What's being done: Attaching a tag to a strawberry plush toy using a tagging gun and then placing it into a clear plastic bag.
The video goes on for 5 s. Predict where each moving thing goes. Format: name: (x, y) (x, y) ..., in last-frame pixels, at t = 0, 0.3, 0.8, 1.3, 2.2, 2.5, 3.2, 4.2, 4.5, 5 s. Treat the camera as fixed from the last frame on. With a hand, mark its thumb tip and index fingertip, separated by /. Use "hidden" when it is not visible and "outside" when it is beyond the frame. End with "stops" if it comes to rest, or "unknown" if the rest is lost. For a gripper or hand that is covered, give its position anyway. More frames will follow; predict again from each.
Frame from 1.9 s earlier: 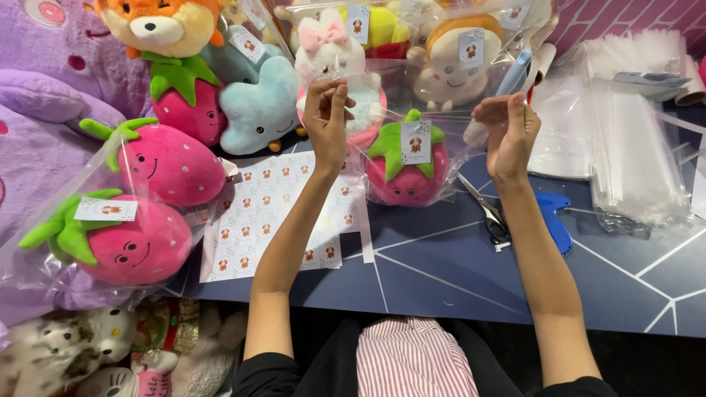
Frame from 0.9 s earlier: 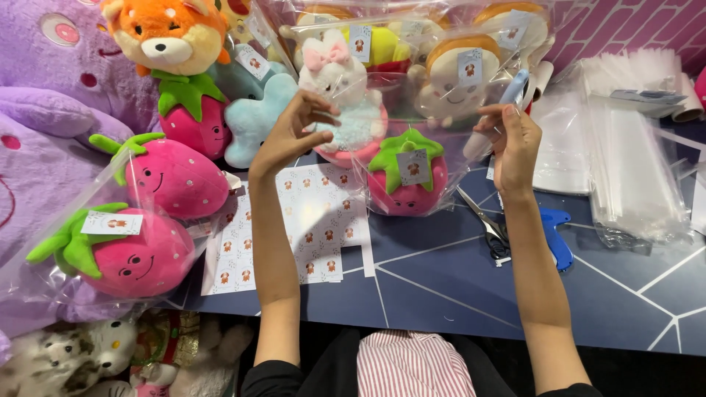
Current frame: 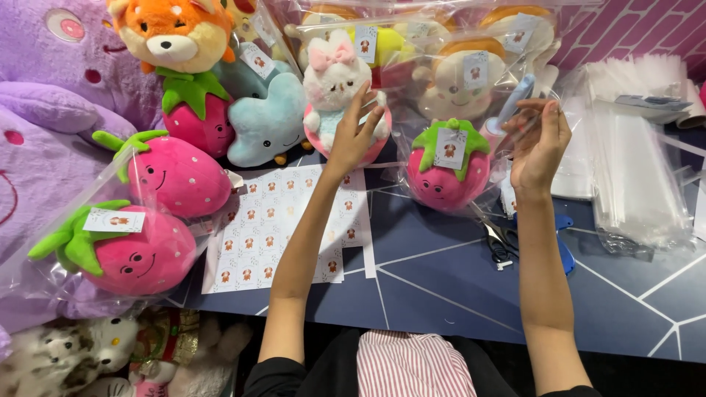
pink strawberry plush in clear plastic bag: (448, 168) (446, 166) (436, 166) (453, 195) (411, 189) (413, 178) (411, 176) stops
left hand: (381, 106)/(368, 82) (381, 83)/(388, 89) (376, 80)/(363, 73) (498, 199)/(476, 172) (359, 111)/(369, 116) (342, 104)/(352, 104) (333, 112)/(345, 115) (346, 112)/(340, 107) (339, 107)/(338, 88) (358, 119)/(355, 78)
right hand: (556, 100)/(522, 102) (560, 100)/(524, 103) (532, 112)/(507, 121) (523, 167)/(471, 150) (494, 116)/(486, 112) (506, 119)/(499, 117) (514, 113)/(507, 110) (499, 121)/(497, 114) (495, 114)/(511, 87) (479, 118)/(475, 110)

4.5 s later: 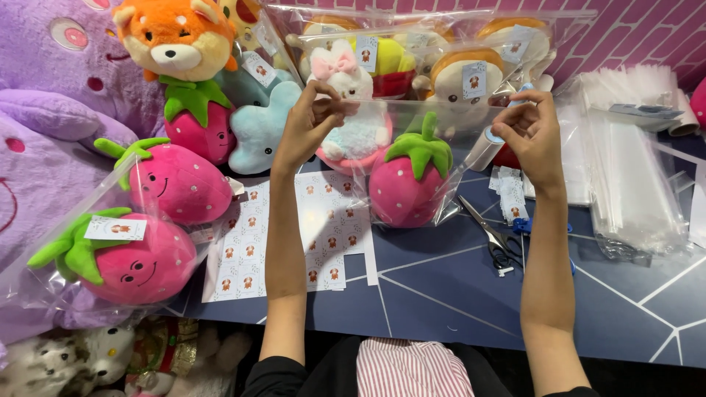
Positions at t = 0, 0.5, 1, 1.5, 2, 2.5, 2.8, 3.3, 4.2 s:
pink strawberry plush in clear plastic bag: (409, 180) (411, 179) (412, 187) (409, 178) (409, 178) (417, 175) (419, 178) (420, 168) (417, 168)
left hand: (343, 115)/(342, 97) (360, 127)/(357, 88) (418, 131)/(425, 114) (365, 111)/(377, 105) (347, 119)/(349, 122) (361, 115)/(349, 80) (369, 112)/(363, 85) (356, 108)/(350, 107) (350, 106)/(363, 106)
right hand: (495, 123)/(510, 97) (480, 126)/(475, 119) (457, 134)/(448, 132) (500, 120)/(490, 119) (498, 128)/(488, 121) (503, 127)/(494, 122) (509, 129)/(501, 123) (506, 121)/(498, 115) (501, 125)/(495, 124)

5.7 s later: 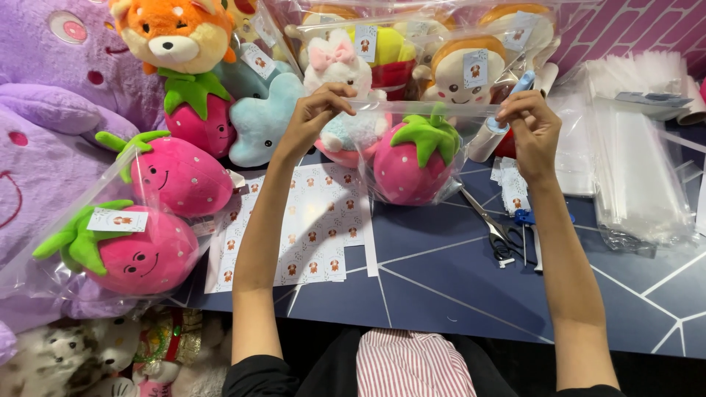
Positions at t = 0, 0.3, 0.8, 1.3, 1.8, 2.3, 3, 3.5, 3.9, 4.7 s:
left hand: (340, 109)/(355, 113) (336, 112)/(356, 116) (344, 109)/(358, 105) (342, 106)/(354, 99) (344, 111)/(349, 116) (338, 112)/(348, 115) (350, 118)/(358, 117) (343, 118)/(349, 116) (355, 124)/(361, 122) (370, 128)/(376, 122)
right hand: (507, 107)/(501, 114) (508, 112)/(496, 120) (503, 111)/(497, 112) (503, 109)/(500, 113) (500, 112)/(497, 120) (504, 119)/(497, 125) (496, 123)/(495, 123) (494, 114)/(496, 114) (488, 120)/(485, 120) (467, 122)/(461, 122)

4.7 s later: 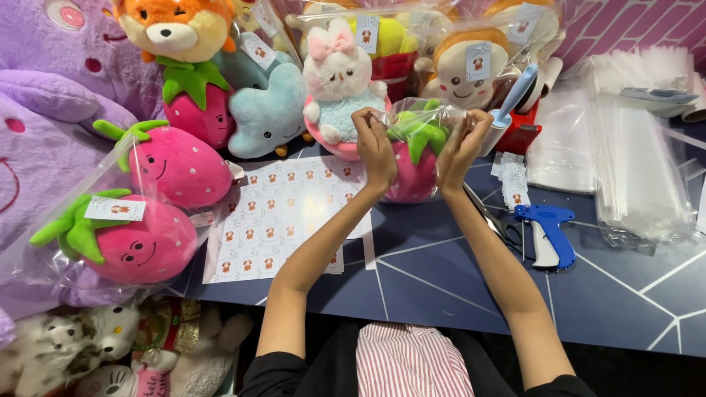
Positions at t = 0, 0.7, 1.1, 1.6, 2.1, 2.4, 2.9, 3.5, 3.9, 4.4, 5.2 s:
left hand: (370, 120)/(377, 115) (370, 121)/(377, 115) (372, 120)/(380, 114) (374, 119)/(382, 114) (373, 120)/(382, 114) (377, 121)/(384, 116) (381, 119)/(388, 116) (387, 121)/(394, 117) (390, 124)/(396, 119) (384, 122)/(392, 118) (340, 108)/(346, 108)
right hand: (468, 115)/(462, 115) (461, 116)/(458, 115) (455, 119)/(455, 116) (453, 120)/(452, 116) (452, 122)/(451, 118) (450, 122)/(450, 117) (447, 121)/(447, 118) (445, 122)/(443, 119) (441, 124)/(439, 121) (448, 118)/(447, 118) (493, 108)/(498, 111)

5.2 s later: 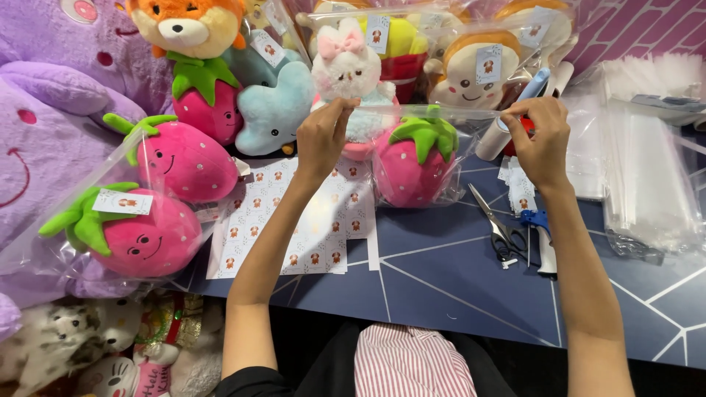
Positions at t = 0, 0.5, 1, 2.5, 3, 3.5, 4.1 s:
pink strawberry plush in clear plastic bag: (416, 161) (414, 165) (412, 166) (406, 170) (407, 173) (417, 172) (417, 170)
left hand: (348, 109)/(355, 109) (350, 116)/(361, 112) (341, 111)/(350, 113) (340, 122)/(340, 113) (428, 129)/(430, 108) (451, 127)/(449, 119) (445, 122)/(440, 121)
right hand: (502, 113)/(507, 115) (506, 119)/(508, 124) (503, 116)/(500, 123) (498, 122)/(492, 123) (498, 123)/(493, 123) (496, 125)/(491, 123) (581, 119)/(571, 116)

